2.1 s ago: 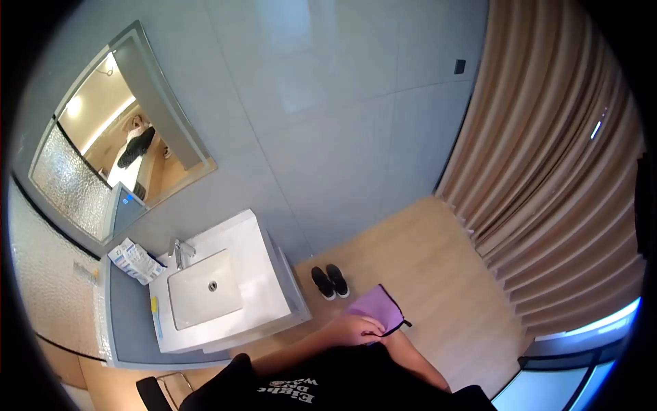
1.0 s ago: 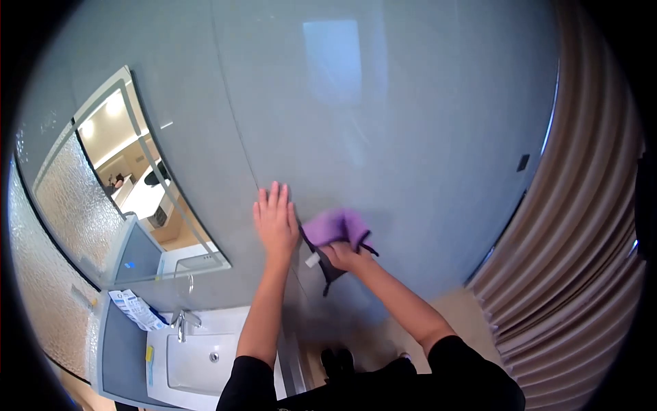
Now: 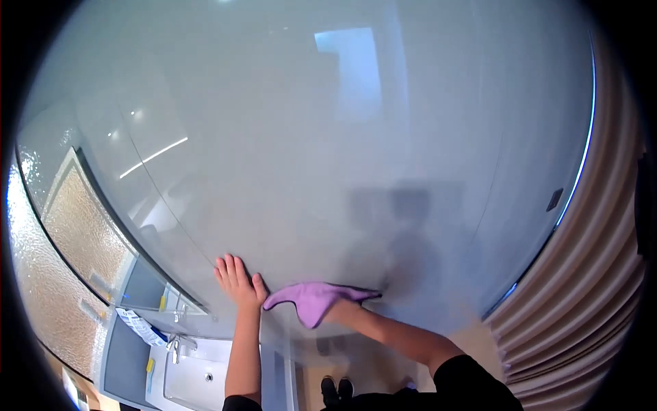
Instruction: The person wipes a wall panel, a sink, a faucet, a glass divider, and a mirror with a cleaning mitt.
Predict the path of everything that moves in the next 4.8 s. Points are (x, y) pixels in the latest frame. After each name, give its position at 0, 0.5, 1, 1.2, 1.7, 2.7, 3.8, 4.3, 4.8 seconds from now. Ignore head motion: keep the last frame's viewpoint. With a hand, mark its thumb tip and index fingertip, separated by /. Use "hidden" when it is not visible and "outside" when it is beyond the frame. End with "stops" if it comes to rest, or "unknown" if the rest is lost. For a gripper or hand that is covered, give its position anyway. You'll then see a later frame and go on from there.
purple and dark gray cleaning cloth: (316, 300) (431, 271) (419, 273) (375, 281) (431, 262) (505, 244) (489, 251) (526, 236) (516, 238)
left hand: (255, 274)/(234, 255) (274, 290)/(265, 275) (338, 283)/(331, 264) (341, 284)/(334, 264) (332, 282)/(322, 262) (421, 263)/(418, 247) (436, 257)/(432, 241) (489, 232)/(492, 215) (496, 224)/(497, 208)
right hand: (315, 310)/(311, 302) (422, 279)/(424, 262) (403, 282)/(400, 271) (362, 287)/(352, 275) (414, 270)/(412, 276) (491, 246)/(491, 240) (481, 258)/(478, 249) (516, 241)/(519, 229) (505, 244)/(502, 234)

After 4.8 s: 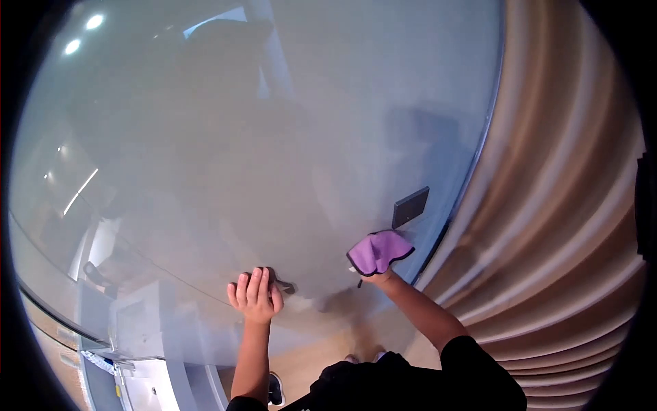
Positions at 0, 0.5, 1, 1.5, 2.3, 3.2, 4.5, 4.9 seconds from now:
purple and dark gray cleaning cloth: (379, 252) (346, 267) (418, 225) (453, 176) (457, 161) (330, 265) (215, 302) (197, 321)
left hand: (268, 286)/(262, 269) (263, 289)/(261, 271) (273, 284)/(269, 266) (310, 247)/(308, 228) (309, 248)/(300, 229) (294, 284)/(291, 264) (258, 366)/(262, 363) (249, 389)/(246, 384)
right hand: (357, 263)/(357, 246) (335, 279)/(329, 263) (410, 232)/(412, 215) (433, 181)/(441, 166) (438, 168)/(442, 154) (320, 283)/(304, 274) (214, 316)/(209, 304) (209, 331)/(202, 329)

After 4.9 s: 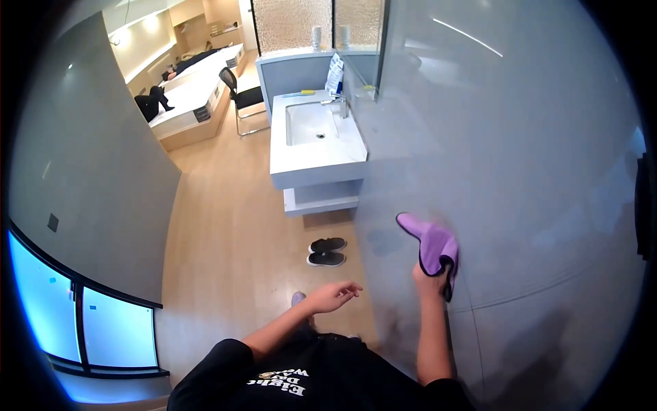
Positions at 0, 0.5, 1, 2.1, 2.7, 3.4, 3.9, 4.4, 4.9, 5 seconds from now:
purple and dark gray cleaning cloth: (434, 246) (339, 232) (319, 187) (279, 154) (279, 143) (281, 125) (281, 135) (281, 113) (282, 138) (282, 137)
left hand: (353, 294)/(359, 288) (327, 243)/(331, 230) (299, 190)/(308, 189) (221, 193)/(222, 199) (238, 143)/(243, 145) (270, 120)/(285, 113) (273, 111)/(284, 106) (272, 113)/(285, 109) (273, 106)/(284, 102) (274, 108)/(285, 104)
right hand: (423, 258)/(426, 251) (333, 235)/(326, 222) (309, 203)/(322, 184) (270, 160)/(275, 150) (271, 147)/(276, 142) (270, 128)/(278, 123) (272, 135)/(280, 133) (272, 113)/(280, 109) (270, 139)/(283, 136) (271, 138)/(285, 134)

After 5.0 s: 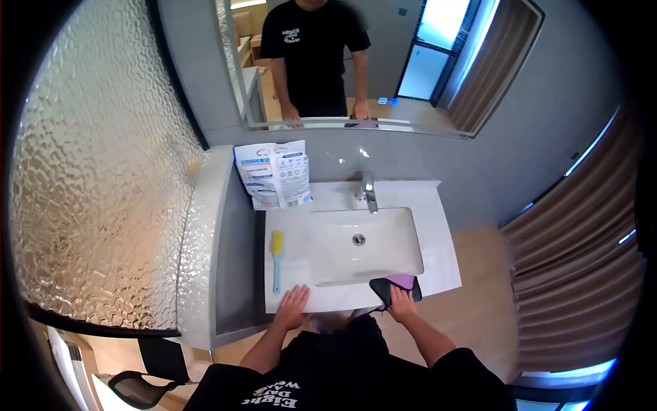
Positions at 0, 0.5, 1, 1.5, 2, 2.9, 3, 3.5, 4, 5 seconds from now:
purple and dark gray cleaning cloth: (395, 288) (338, 293) (373, 288) (381, 292) (346, 296) (340, 294) (340, 295) (409, 282) (392, 282) (393, 282)
left hand: (305, 311)/(307, 288) (305, 315)/(307, 290) (306, 313)/(307, 289) (305, 315)/(307, 290) (304, 312)/(307, 287) (304, 314)/(306, 289) (303, 313)/(307, 289) (303, 314)/(307, 289) (309, 306)/(307, 288) (309, 296)/(303, 276)
right hand: (387, 308)/(393, 284) (331, 313)/(326, 288) (373, 310)/(374, 284) (360, 313)/(371, 282) (340, 314)/(336, 290) (322, 310)/(319, 291) (324, 309)/(321, 290) (400, 293)/(405, 275) (369, 281)/(369, 280) (392, 279)/(397, 278)

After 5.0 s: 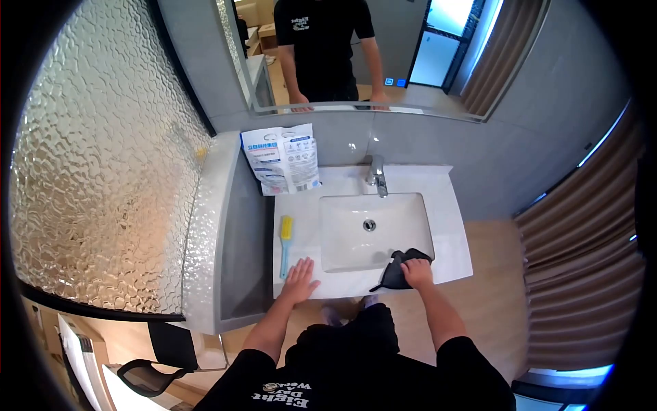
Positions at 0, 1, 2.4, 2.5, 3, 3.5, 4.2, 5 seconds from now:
purple and dark gray cleaning cloth: (403, 269) (379, 271) (385, 269) (401, 266) (443, 258) (444, 221) (412, 254) (477, 262)
left hand: (318, 282)/(311, 261) (324, 286)/(310, 262) (332, 285)/(309, 259) (332, 286)/(309, 260) (332, 286)/(309, 259) (332, 286)/(308, 260) (415, 250)/(406, 243) (459, 290)/(464, 282)
right hand: (402, 266)/(407, 264) (381, 268)/(387, 269) (387, 268)/(393, 269) (403, 266)/(409, 266) (440, 267)/(446, 253) (442, 224)/(447, 215) (417, 256)/(408, 260) (451, 263)/(451, 256)

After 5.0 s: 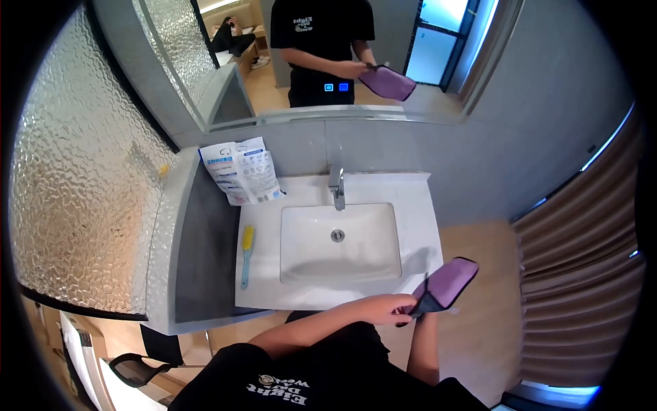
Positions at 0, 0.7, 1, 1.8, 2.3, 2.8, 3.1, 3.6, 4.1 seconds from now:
purple and dark gray cleaning cloth: (445, 285) (410, 270) (406, 252) (308, 223) (350, 265) (372, 284) (367, 289) (374, 288) (324, 291)
left hand: (408, 320)/(416, 312) (294, 274)/(276, 255) (300, 282)/(275, 255) (303, 287)/(275, 255) (335, 275)/(331, 273) (353, 275)/(349, 270) (317, 295)/(307, 279) (315, 301)/(303, 274) (303, 300)/(290, 274)
right hand: (421, 281)/(424, 272) (398, 263)/(410, 248) (396, 241)/(402, 228) (320, 219)/(318, 214) (368, 266)/(363, 255) (371, 290)/(382, 271) (345, 289)/(351, 282) (371, 288)/(376, 271) (315, 290)/(320, 280)

